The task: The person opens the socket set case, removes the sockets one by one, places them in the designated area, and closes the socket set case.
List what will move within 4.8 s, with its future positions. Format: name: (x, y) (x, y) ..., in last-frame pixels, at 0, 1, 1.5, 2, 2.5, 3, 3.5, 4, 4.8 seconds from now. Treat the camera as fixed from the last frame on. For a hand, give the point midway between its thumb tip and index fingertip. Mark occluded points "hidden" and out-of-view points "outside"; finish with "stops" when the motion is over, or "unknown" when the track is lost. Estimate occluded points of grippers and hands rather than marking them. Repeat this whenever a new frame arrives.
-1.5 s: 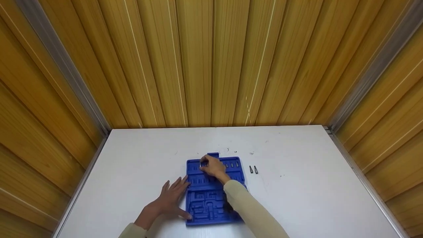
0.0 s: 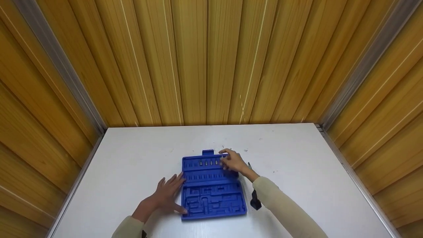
small metal bit socket: (221, 157) (252, 157) (255, 161) (254, 164) (254, 165) (250, 165) stops
right hand: (224, 159) (254, 161) (257, 164) (257, 167) (256, 168) (256, 163) (242, 158) (223, 161) (206, 162)

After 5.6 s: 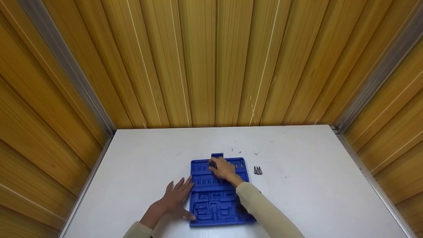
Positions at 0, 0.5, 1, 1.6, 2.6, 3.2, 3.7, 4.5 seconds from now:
small metal bit socket: (210, 165) (211, 165) (216, 165) (238, 164) (268, 166) (267, 170) (265, 170) hidden
right hand: (213, 168) (214, 169) (221, 167) (240, 166) (269, 168) (269, 173) (268, 172) (258, 168)

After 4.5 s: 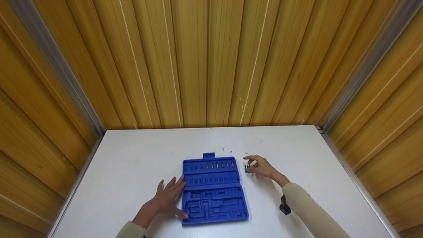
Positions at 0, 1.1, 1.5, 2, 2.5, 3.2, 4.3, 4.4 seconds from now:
small metal bit socket: (207, 167) (207, 167) (207, 164) (207, 164) (209, 162) (227, 159) (258, 162) (260, 163)
right hand: (249, 166) (211, 166) (210, 167) (210, 168) (213, 166) (230, 162) (261, 164) (262, 166)

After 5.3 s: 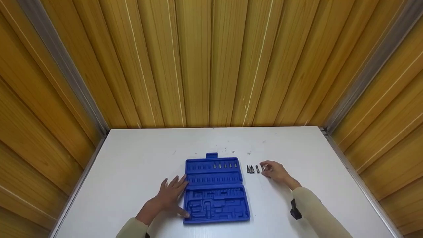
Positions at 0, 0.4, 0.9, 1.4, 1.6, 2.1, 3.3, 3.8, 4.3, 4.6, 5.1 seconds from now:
small metal bit socket: (215, 166) (215, 166) (215, 166) (215, 166) (215, 166) (215, 164) (216, 164) (226, 168) (241, 162) (254, 161) (267, 164)
right hand: (265, 171) (266, 170) (258, 164) (229, 165) (220, 166) (218, 167) (219, 169) (231, 173) (244, 164) (255, 162) (268, 166)

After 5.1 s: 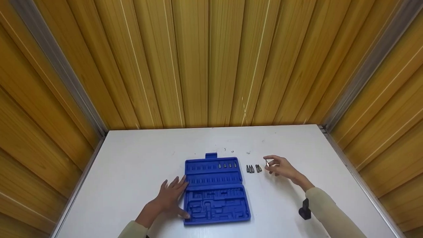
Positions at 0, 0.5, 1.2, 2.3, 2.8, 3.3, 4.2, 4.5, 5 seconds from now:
small metal bit socket: (220, 166) (220, 166) (220, 166) (220, 166) (220, 166) (220, 164) (220, 163) (222, 162) (236, 158)
right hand: (268, 165) (271, 169) (267, 171) (230, 165) (222, 166) (223, 166) (223, 167) (226, 164) (238, 159)

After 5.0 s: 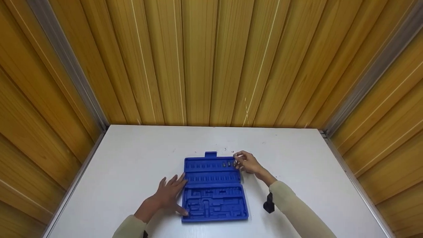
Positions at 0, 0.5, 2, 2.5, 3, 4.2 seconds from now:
small metal bit socket: (236, 157) (256, 157) (270, 170) (266, 170) stops
right hand: (238, 159) (258, 159) (271, 173) (273, 171) (262, 163) (228, 164)

